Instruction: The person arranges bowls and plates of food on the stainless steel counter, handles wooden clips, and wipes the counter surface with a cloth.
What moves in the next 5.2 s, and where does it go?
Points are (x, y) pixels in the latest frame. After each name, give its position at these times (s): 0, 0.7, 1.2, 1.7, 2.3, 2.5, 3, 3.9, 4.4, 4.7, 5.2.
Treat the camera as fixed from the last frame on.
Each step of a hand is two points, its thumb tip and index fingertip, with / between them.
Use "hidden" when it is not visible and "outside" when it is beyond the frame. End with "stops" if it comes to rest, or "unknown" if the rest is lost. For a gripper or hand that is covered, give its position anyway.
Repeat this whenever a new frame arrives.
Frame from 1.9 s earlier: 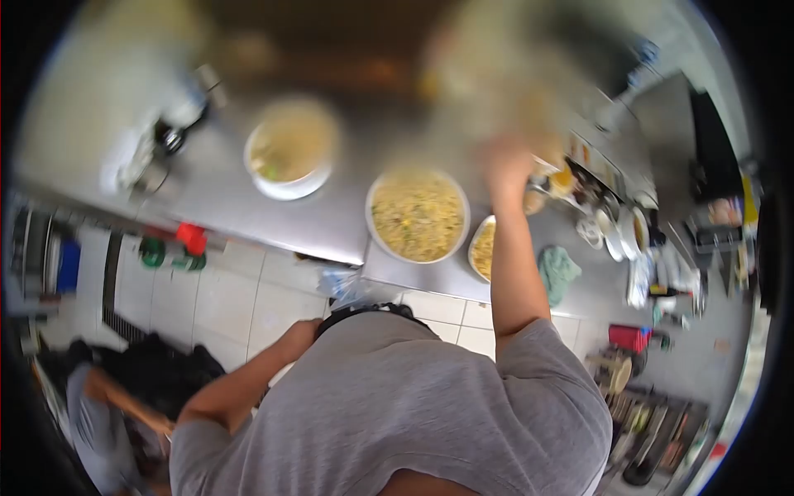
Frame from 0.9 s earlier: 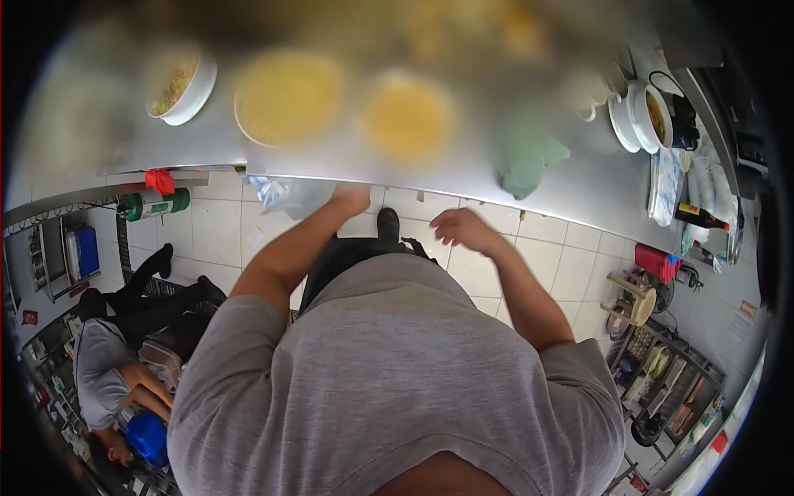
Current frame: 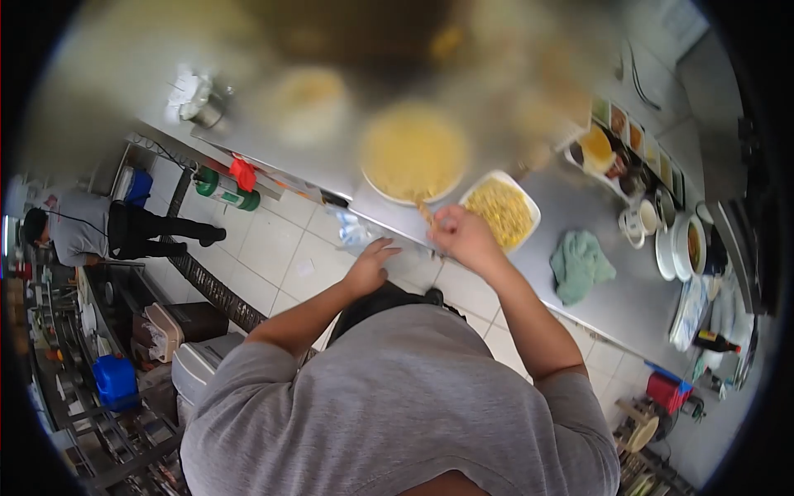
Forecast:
white soup bowl on saucer: (309, 102) (311, 90) (325, 54) (330, 49) stops
large round bowl of fried rice: (413, 154) (413, 154) (413, 154) (413, 154) (413, 154) (413, 154) (413, 154) (413, 154) (413, 154) (410, 158) (359, 179)
square bowl of fried rice: (500, 211) (500, 211) (500, 211) (500, 211) (498, 213) (499, 213) (493, 220) (509, 199) stops
green cloth: (578, 264) (578, 264) (578, 264) (578, 264) (602, 232) (605, 231) (613, 229) (561, 268) (603, 336) (582, 300) (447, 184)
wooden clip: (426, 213) (387, 86) (370, 40) stops
left hand: (380, 272)/(399, 251) (302, 127)/(303, 129) (323, 83)/(333, 83) (339, 86)/(340, 88) (465, 223)/(468, 218) (469, 219)/(475, 214) (463, 231)/(468, 225) (481, 213)/(482, 207) (465, 233)/(462, 235) (392, 198)/(401, 197) (314, 204)/(328, 190)
right hand: (430, 236)/(437, 234) (376, 94)/(388, 91) (470, 167)/(488, 170) (559, 139)/(585, 149) (598, 182)/(615, 189) (600, 181)/(614, 184) (610, 185)/(624, 193) (547, 256)/(560, 241) (596, 349)/(605, 344) (559, 290)/(580, 288) (426, 165)/(447, 153)

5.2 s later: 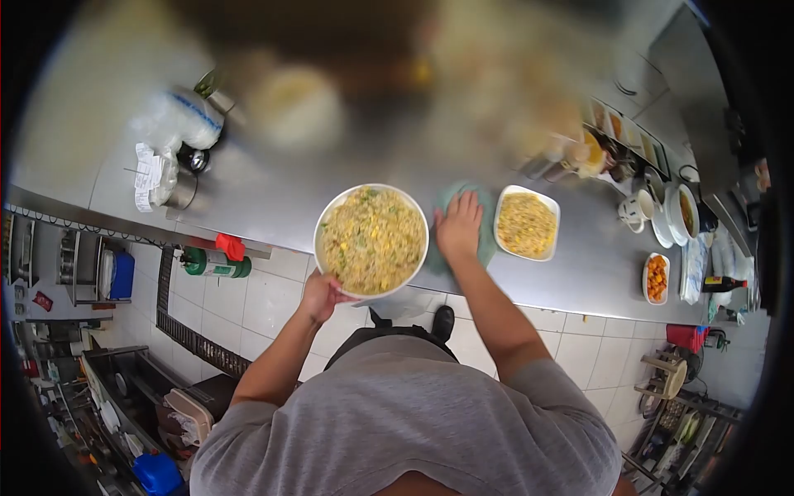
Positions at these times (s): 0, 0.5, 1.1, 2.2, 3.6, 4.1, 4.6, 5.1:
large round bowl of fried rice: (371, 241) (259, 238) (410, 207) (427, 203) stops
square dish of orange food: (656, 279) (656, 279) (656, 279) (656, 279) (656, 274) (634, 272) (617, 259) (617, 259)
green cloth: (463, 227) (314, 310) (589, 304) (555, 268) (548, 262) (548, 262) (548, 262) (562, 276)
metal tongs: hidden hidden hidden hidden (655, 304) (651, 287) (664, 269) hidden
left hand: (337, 283)/(344, 261) (233, 287)/(236, 261) (381, 241)/(387, 235) (572, 276)/(578, 266) (652, 253)/(650, 242) (620, 266)/(615, 253) (602, 277)/(594, 265) (576, 272)/(578, 266)
right hand: (438, 212)/(455, 194) (297, 278)/(290, 265) (606, 279)/(615, 276) (663, 271)/(661, 262) (654, 316)/(657, 315) (653, 292)/(659, 283) (665, 270)/(666, 266) (659, 220)/(660, 216)

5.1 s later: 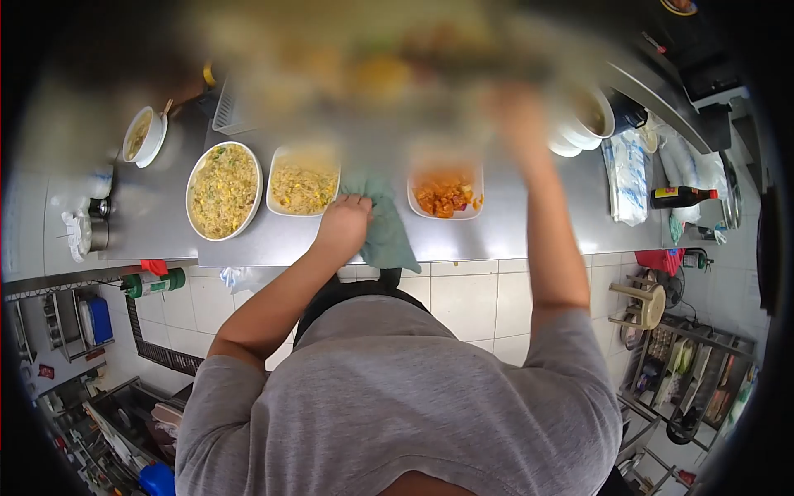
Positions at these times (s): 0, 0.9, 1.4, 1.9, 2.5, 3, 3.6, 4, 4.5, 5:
square dish of orange food: (445, 187) (438, 185) (419, 186) (416, 188) (415, 186) (407, 198) (411, 201) (410, 204) (410, 181) (409, 148)
green cloth: (377, 223) (518, 227) (491, 215) stops
left hand: (364, 218)/(366, 210) (400, 161)/(405, 150) (382, 171)/(381, 164) (379, 169)/(383, 160) (376, 164)/(378, 162) (381, 159)/(388, 155) (386, 161)/(393, 155) (376, 170)/(383, 166) (378, 195)/(370, 190) (349, 219)/(351, 212)
right hand: (480, 115)/(486, 110) (527, 199)/(542, 200) (470, 172)/(477, 166) (459, 160)/(460, 150) (467, 196)/(455, 193) (491, 167)/(491, 162) (450, 183)/(444, 183) (486, 182)/(490, 181) (472, 88)/(473, 77) (451, 22)/(457, 18)

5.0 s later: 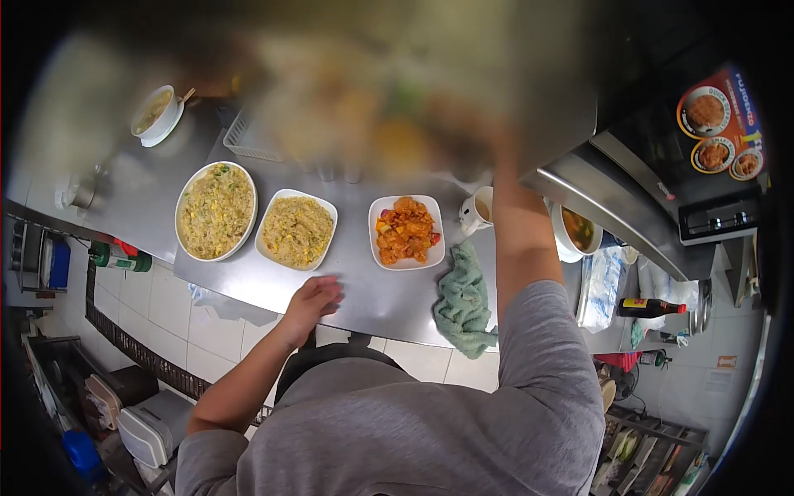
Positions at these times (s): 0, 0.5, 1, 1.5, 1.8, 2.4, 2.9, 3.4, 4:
square dish of orange food: (406, 232) (406, 232) (406, 232) (406, 232) (406, 235) (398, 243) (395, 261) (385, 279) (166, 232)
green cloth: (464, 301) (464, 301) (464, 301) (464, 301) (464, 301) (464, 301) (458, 316) (477, 323) (437, 318)
left hand: (333, 290)/(336, 281) (330, 291)/(336, 284) (325, 297)/(330, 290) (369, 269)/(362, 252) (384, 262)/(385, 249) (375, 269)/(373, 258) (358, 255)/(355, 243) (352, 302)/(350, 272) (163, 274)/(162, 253)
right hand: (482, 114)/(488, 111) (490, 122)/(496, 119) (492, 116)/(496, 114) (499, 212)/(494, 207) (489, 229)/(486, 224) (484, 158)/(490, 157) (466, 273)/(470, 260) (491, 298)/(496, 281) (424, 303)/(455, 285)

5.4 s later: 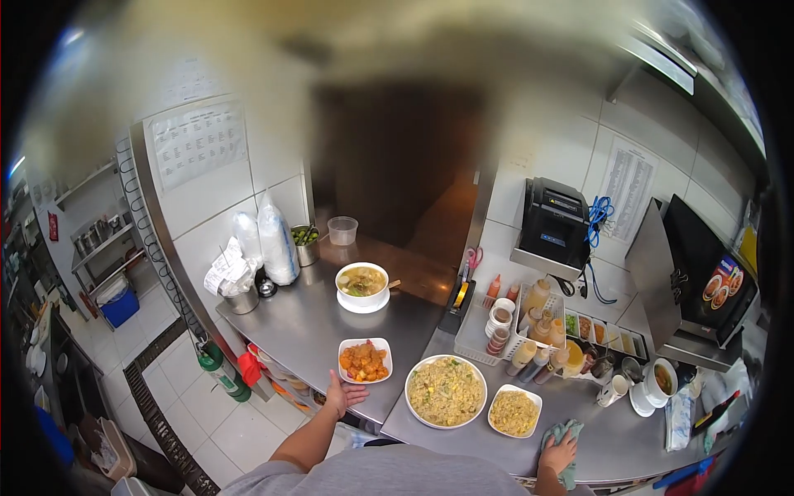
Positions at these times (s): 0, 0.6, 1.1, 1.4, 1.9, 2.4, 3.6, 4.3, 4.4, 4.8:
square dish of orange food: (365, 361) (364, 361) (377, 339) (390, 321) stops
green cloth: (561, 446) (559, 450) (559, 447) (559, 446) (560, 445) (572, 444) (613, 447) stops
left hand: (330, 369)/(352, 376) (339, 367)/(351, 376) (344, 341)/(366, 349) (346, 335)/(367, 343) (394, 143)/(388, 135) (432, 20)/(432, 17) (549, 460)/(558, 441) stops
right hand: (553, 439)/(573, 431) (553, 439)/(573, 430) (553, 438)/(572, 430) (553, 436)/(571, 428) (553, 438)/(573, 430) (564, 441)/(582, 428) (559, 457)/(559, 457) (558, 460)/(559, 458) (560, 459)/(560, 458) (593, 448)/(595, 446)

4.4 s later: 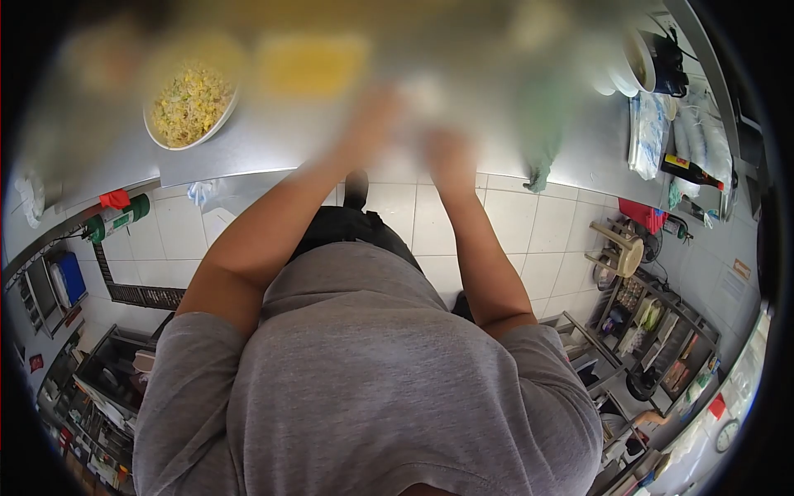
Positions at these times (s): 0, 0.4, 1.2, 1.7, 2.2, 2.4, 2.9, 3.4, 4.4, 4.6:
green cloth: (541, 128) (541, 128) (541, 128) (512, 103) (546, 97) (577, 107) (589, 139) (569, 95) (427, 47) (445, 43)
right hand: (431, 135)/(432, 131) (500, 120)/(505, 116) (499, 73)/(514, 58) (511, 144)/(540, 139) (599, 122)/(597, 120) (682, 165)/(677, 157) (748, 257)/(748, 238) (750, 237)/(749, 206) (447, 24)/(458, 1) (457, 48)/(467, 25)

